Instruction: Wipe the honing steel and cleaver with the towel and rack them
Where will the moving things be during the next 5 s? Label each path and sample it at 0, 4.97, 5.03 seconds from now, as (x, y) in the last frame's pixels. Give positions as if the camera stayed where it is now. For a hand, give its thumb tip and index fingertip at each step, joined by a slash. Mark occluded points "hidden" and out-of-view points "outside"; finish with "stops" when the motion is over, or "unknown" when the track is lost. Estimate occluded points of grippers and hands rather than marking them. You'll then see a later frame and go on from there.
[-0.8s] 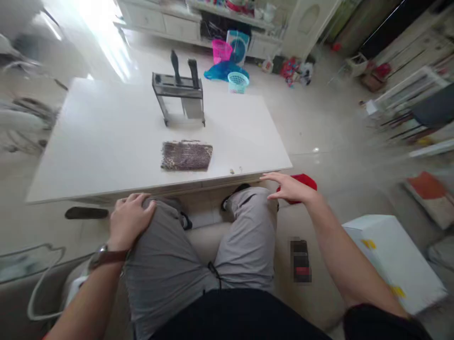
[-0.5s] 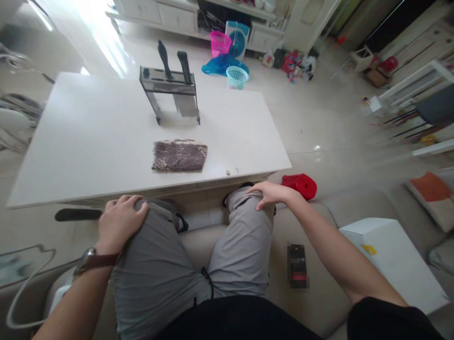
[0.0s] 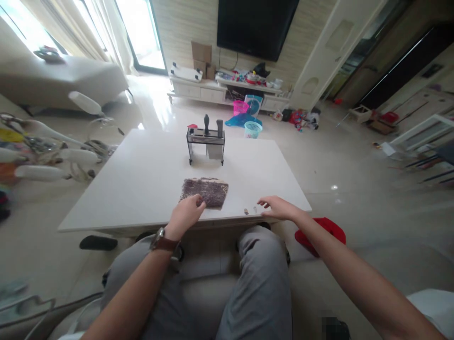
brown patterned towel: (206, 193) (218, 162) (217, 162)
right hand: (262, 214)/(256, 207) (236, 157)/(223, 159) (231, 159)/(223, 160)

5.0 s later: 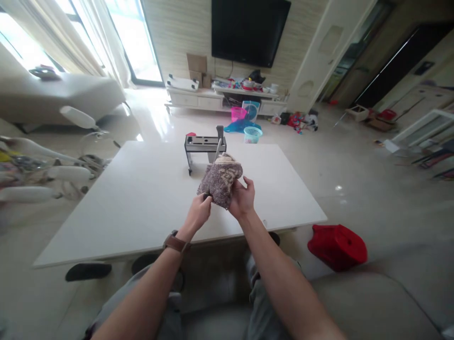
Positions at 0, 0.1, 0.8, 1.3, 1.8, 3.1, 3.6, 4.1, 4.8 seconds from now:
brown patterned towel: (221, 182) (220, 182) (225, 184) (213, 186) hidden (237, 183) (217, 182) (225, 186) (259, 173)
black-handled honing steel: hidden hidden (223, 176) (214, 178) (236, 184) (230, 183) (219, 181) (233, 186) (235, 188)
right hand: (241, 174)/(226, 176) (235, 176)/(226, 177) (218, 187)/(225, 176) (219, 190)/(224, 179) unknown

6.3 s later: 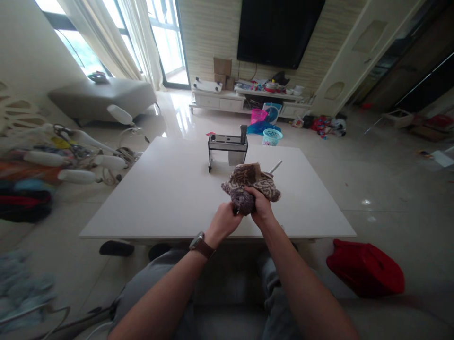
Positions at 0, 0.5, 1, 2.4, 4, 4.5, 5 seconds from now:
brown patterned towel: (249, 185) (250, 186) (253, 184) (256, 187) hidden (239, 194) (233, 214)
black-handled honing steel: (256, 188) (258, 188) (259, 186) (219, 160) (195, 149) (192, 162) (189, 168)
left hand: (242, 211)/(243, 212) (242, 211)/(243, 214) (244, 210)/(245, 210) (235, 188)/(229, 194) (216, 177)/(209, 186) (221, 186)/(216, 184) (212, 187)/(205, 191)
right hand: (245, 187)/(250, 185) (245, 187)/(249, 185) (248, 185)/(252, 182) (252, 187)/(258, 176) unknown

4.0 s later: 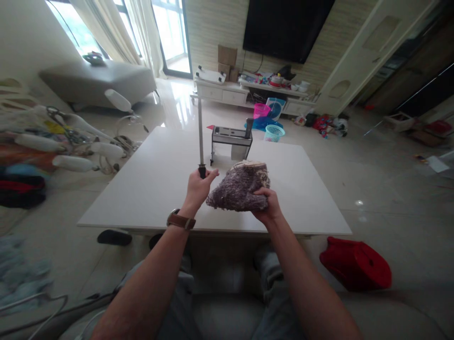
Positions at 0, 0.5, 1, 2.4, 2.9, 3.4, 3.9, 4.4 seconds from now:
brown patterned towel: hidden (244, 189) (234, 208) (237, 201) (261, 179) (260, 178) (251, 180) (282, 177)
black-handled honing steel: (201, 140) (198, 153) (192, 159) (211, 160) (241, 167) (249, 175) (258, 183) (259, 183)
left hand: (222, 170)/(213, 179) (227, 179)/(221, 177) (215, 180)/(207, 184) (224, 185)/(211, 189) (230, 195)/(224, 198) (240, 202)/(233, 205) (243, 209)/(239, 210) (244, 202)/(241, 207)

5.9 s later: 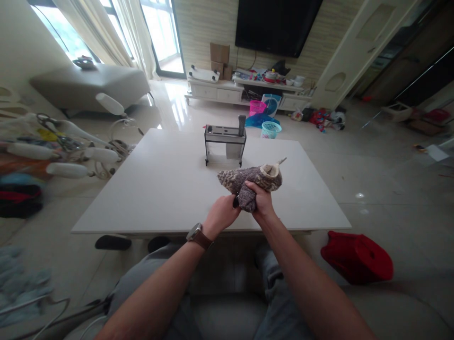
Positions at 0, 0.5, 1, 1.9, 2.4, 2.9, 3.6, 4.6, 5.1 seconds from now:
brown patterned towel: (250, 183) (265, 177) (276, 176) (250, 185) (249, 185) (264, 179) (254, 185) (286, 175) (251, 183)
right hand: (247, 181)/(252, 177) (264, 174)/(265, 171) (273, 172)/(272, 170) (246, 184)/(248, 181) (246, 185)/(247, 183) (262, 175)/(264, 173) (251, 181)/(256, 178) (285, 171)/(285, 168) (251, 183)/(253, 180)

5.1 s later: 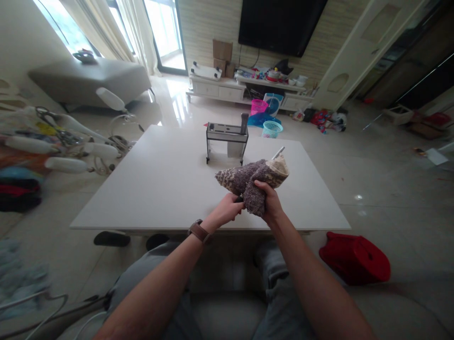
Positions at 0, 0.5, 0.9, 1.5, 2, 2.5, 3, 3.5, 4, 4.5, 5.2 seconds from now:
brown patterned towel: (253, 181) (257, 180) (253, 176) (256, 177) (281, 168) (258, 173) (281, 169) (281, 168) (263, 170) (258, 172) (287, 163)
black-handled honing steel: (257, 178) (250, 171) (246, 166) (261, 183) (263, 190) (260, 182) (259, 189) (258, 187) (262, 176) (261, 177) (258, 181)
left hand: (244, 206)/(241, 211) (241, 200)/(237, 208) (239, 199)/(236, 206) (246, 207)/(240, 213) (246, 212)/(242, 217) (245, 209)/(241, 214) (244, 204)/(241, 206) (245, 199)/(240, 204) (252, 198)/(250, 205) (252, 207)/(247, 208) (252, 206)/(241, 211)
right hand: (254, 181)/(255, 178) (260, 181)/(258, 177) (262, 186)/(261, 176) (255, 180)/(257, 176) (279, 172)/(280, 168) (252, 182)/(256, 177) (276, 170)/(277, 167) (278, 171)/(279, 166) (261, 179)/(264, 175) (253, 182)/(257, 176) (285, 169)/(285, 164)

